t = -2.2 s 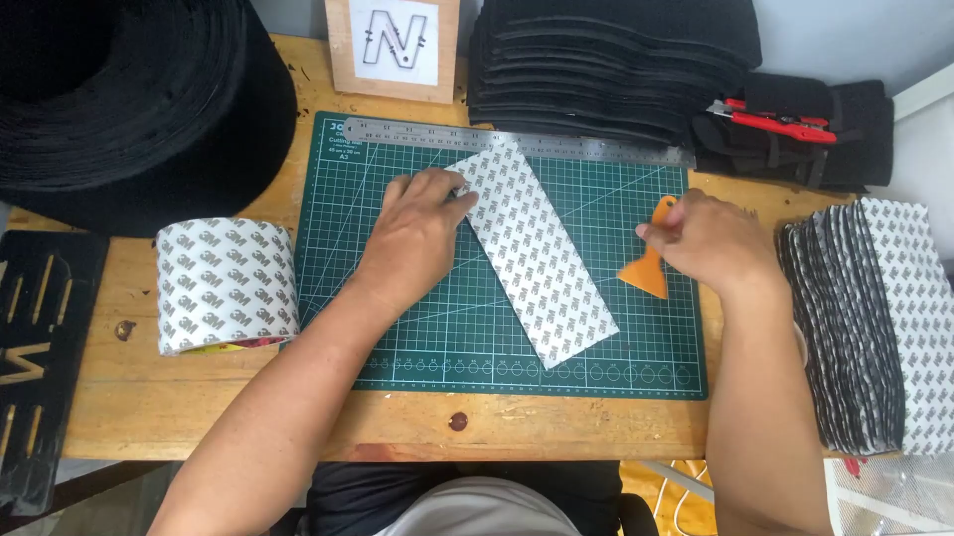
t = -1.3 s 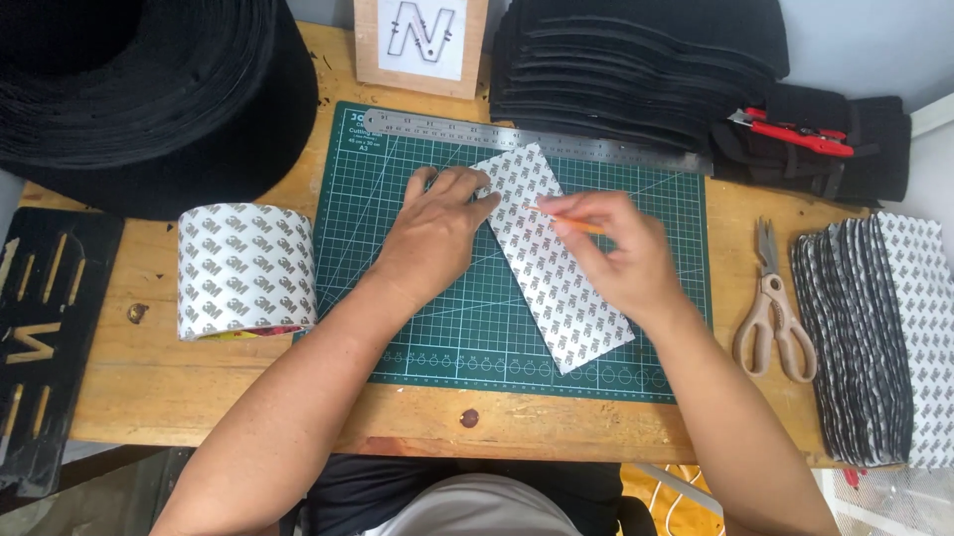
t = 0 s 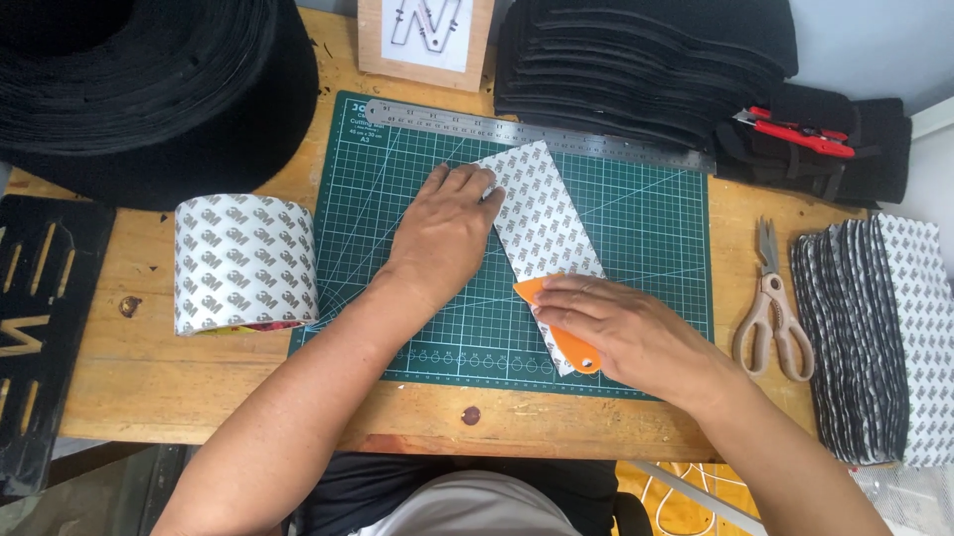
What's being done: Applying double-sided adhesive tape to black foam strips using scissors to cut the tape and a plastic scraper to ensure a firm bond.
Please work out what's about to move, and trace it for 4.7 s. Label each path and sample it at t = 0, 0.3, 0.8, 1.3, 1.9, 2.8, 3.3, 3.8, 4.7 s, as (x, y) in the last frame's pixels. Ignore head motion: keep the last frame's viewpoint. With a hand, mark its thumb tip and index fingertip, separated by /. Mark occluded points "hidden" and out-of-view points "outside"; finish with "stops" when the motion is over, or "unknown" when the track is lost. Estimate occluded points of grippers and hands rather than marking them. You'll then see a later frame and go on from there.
black foam strip with white tape backing: (550, 253) (553, 255) (553, 255) (550, 250) (553, 256) (541, 204) (543, 274) stops
orange plastic scraper: (560, 328) (565, 347) (588, 346) (548, 299) (588, 390) (742, 294) (735, 247) (616, 267) (549, 431)
left hand: (469, 219)/(499, 200) (469, 217)/(498, 199) (469, 217)/(500, 202) (471, 216)/(499, 201) (470, 221)/(500, 198) (499, 228)/(457, 256) (545, 267)/(549, 264) (535, 257)/(549, 238) (538, 259)/(554, 231)
right hand: (593, 328)/(537, 316) (601, 346)/(541, 333) (603, 350)/(559, 326) (560, 301)/(521, 280) (590, 397)/(553, 363) (702, 301)/(694, 280) (676, 253)/(675, 232) (602, 273)/(585, 250) (536, 418)/(493, 400)

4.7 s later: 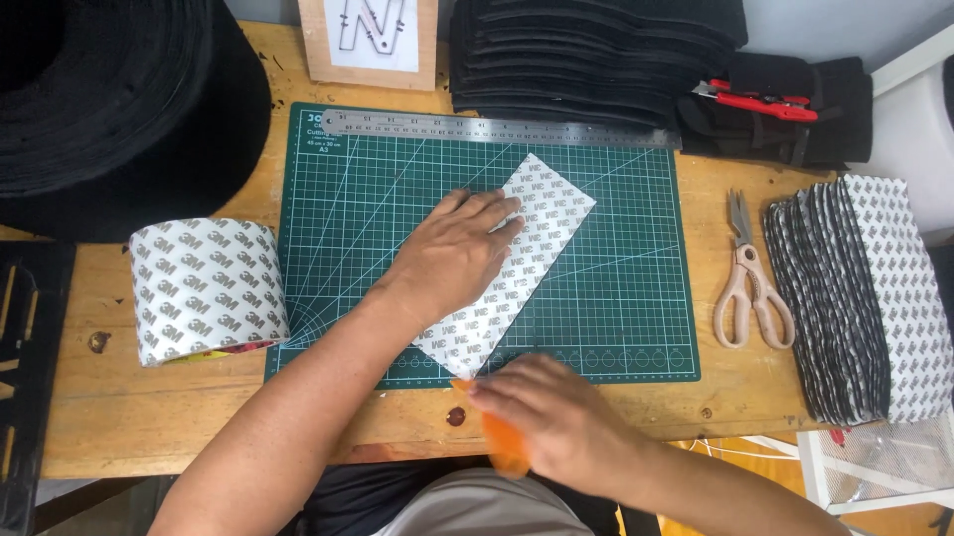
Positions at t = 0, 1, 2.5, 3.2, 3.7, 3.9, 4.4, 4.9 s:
black foam strip with white tape backing: (510, 268) (503, 263) (612, 212) (539, 287) (498, 306) (497, 323) (479, 326) (478, 330)
orange plastic scraper: (498, 429) (679, 213) stops
left hand: (508, 252)/(522, 223) (491, 247)/(507, 195) (522, 366)/(540, 237) (526, 280)/(501, 182) (504, 230)/(493, 217) (520, 222)/(516, 221) (498, 213)/(481, 221) (500, 219)/(507, 197)
right hand: (517, 411)/(471, 399) (573, 213)/(586, 195) (699, 161)/(732, 157) (607, 214)/(614, 189) (570, 224)/(568, 169) (566, 222)/(565, 172) (723, 293)/(760, 291) (729, 290)/(767, 273)

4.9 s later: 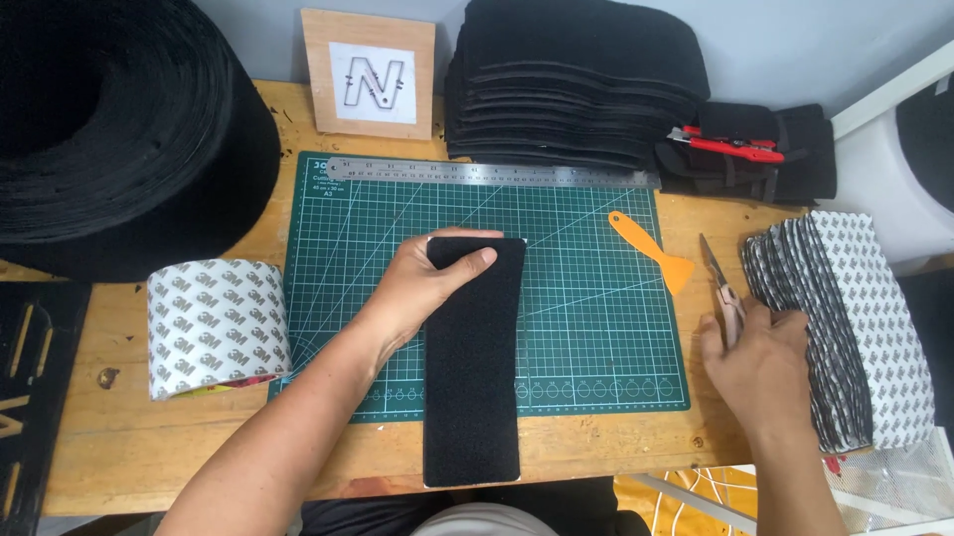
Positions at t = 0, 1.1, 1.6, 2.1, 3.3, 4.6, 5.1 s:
beige-handled scissors: (727, 299) (574, 237) (567, 275) (564, 276) (554, 275) (572, 254) (581, 246)
left hand: (494, 256)/(501, 237) (485, 239)/(488, 219) (489, 245)/(496, 226) (495, 253)/(502, 234) (496, 255)/(506, 235) (494, 253)/(503, 233) (499, 299)/(500, 268)
right hand: (714, 321)/(749, 304) (604, 306)/(567, 241) (565, 335)/(545, 287) (560, 336)/(538, 281) (551, 333)/(534, 286) (567, 300)/(552, 277) (552, 300)/(557, 255)

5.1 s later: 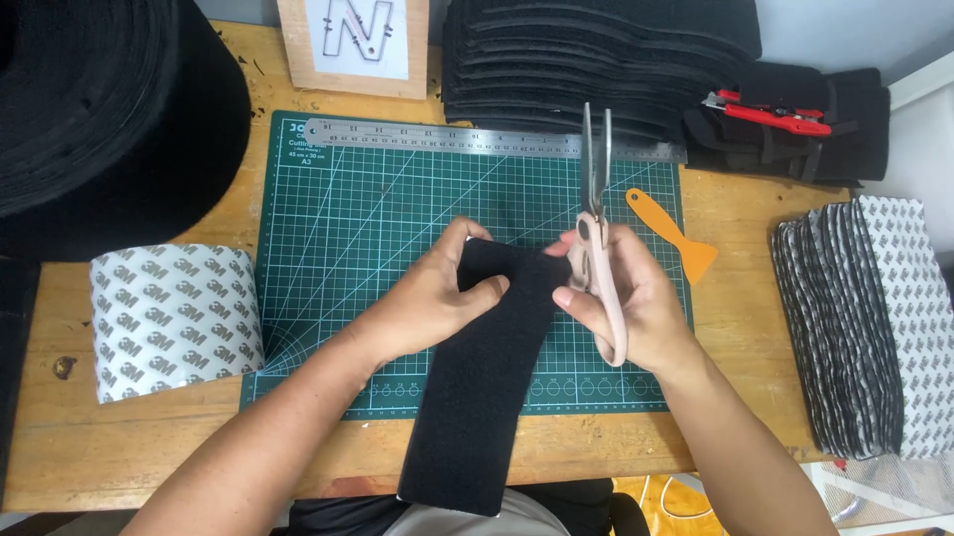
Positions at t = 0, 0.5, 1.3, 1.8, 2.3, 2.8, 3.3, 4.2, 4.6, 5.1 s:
black foam strip with white tape backing: (480, 372) (503, 339) (369, 279) stops
beige-handled scissors: (595, 238) (650, 209) (594, 269) (575, 303) (569, 305) (565, 303) (563, 301) (567, 302) (561, 302) (560, 300)
left hand: (497, 291)/(500, 255) (493, 264)/(496, 244) (502, 259)/(485, 251) (509, 271)/(493, 260) stops
right hand: (557, 295)/(565, 243) (589, 264)/(617, 225) (590, 318)/(574, 293) (574, 366)/(556, 322) (570, 368)/(552, 323) (568, 362)/(552, 319) (559, 355)/(552, 319) (561, 364)/(548, 321) (555, 368)/(539, 312) (550, 355)/(544, 310)

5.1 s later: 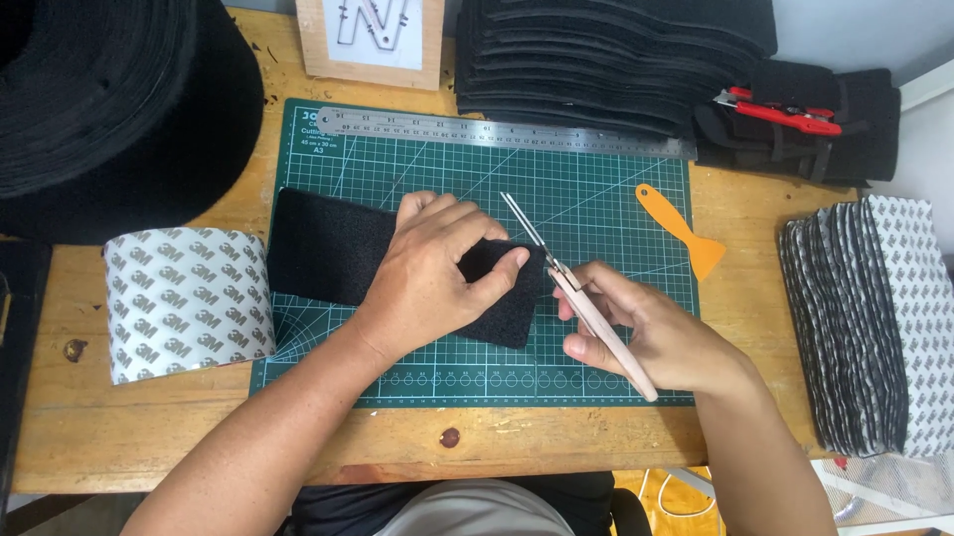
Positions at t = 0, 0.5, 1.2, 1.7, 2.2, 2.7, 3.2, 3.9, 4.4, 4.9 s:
black foam strip with white tape backing: (386, 261) (385, 260) (382, 260) (421, 271) (483, 277) (505, 318) (530, 377) (474, 337) stops
beige-handled scissors: (571, 290) (572, 292) (590, 258) (597, 247) (610, 263) (587, 252) (604, 233) (605, 259) (595, 270) (593, 266)
left hand: (520, 254)/(505, 248) (520, 255)/(505, 248) (517, 253)/(501, 247) (532, 285)/(540, 254) (451, 225)/(416, 162) (461, 241)/(444, 206) (530, 272)/(538, 248) (502, 237)/(507, 240) (496, 231)/(507, 230) (497, 231)/(506, 230)
right hand: (561, 344)/(555, 301) (561, 344)/(554, 300) (581, 303)/(574, 287) (566, 301)/(572, 266) (603, 323)/(595, 299) (569, 298)/(572, 274) (571, 288)/(582, 249) (600, 317)/(576, 271) (581, 325)/(565, 279) (575, 320)/(566, 279)

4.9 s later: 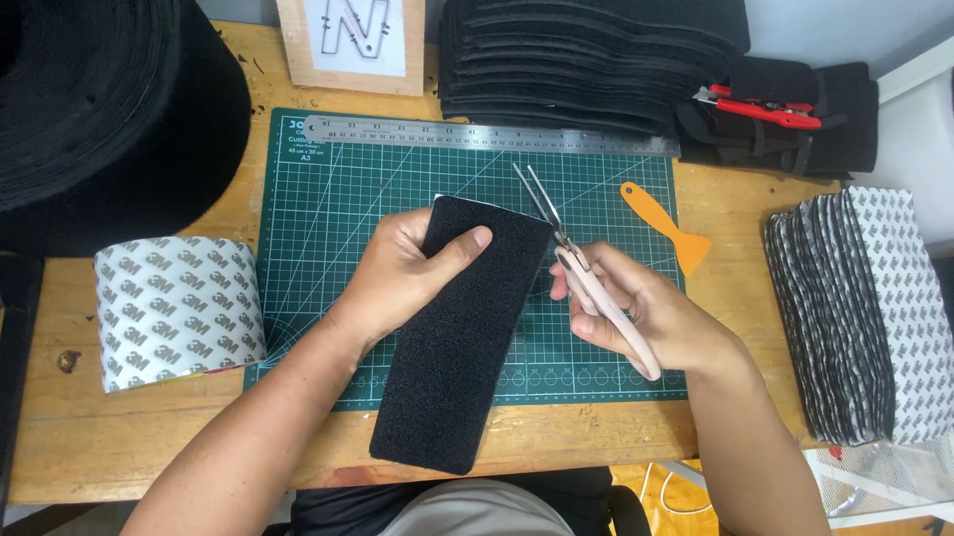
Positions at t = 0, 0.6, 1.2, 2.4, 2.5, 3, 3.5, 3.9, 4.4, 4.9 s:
black foam strip with white tape backing: (458, 333) (457, 332) (461, 331) (416, 276) (418, 273) (402, 275) stops
beige-handled scissors: (575, 265) (573, 266) (582, 247) (620, 270) (629, 279) (600, 302) (596, 302) stops
left hand: (481, 234)/(490, 232) (482, 232)/(493, 229) (479, 235)/(490, 231) (541, 238)/(551, 225) (544, 242)/(550, 228) (535, 257)/(542, 242) stops
right hand: (560, 318)/(550, 278) (563, 317)/(559, 282) (569, 293)/(561, 272) (614, 321)/(598, 298) (625, 329)/(607, 312) (593, 349)/(585, 319) (585, 353)/(580, 323) (580, 349)/(574, 321) (577, 352)/(575, 327) (580, 348)/(579, 320)

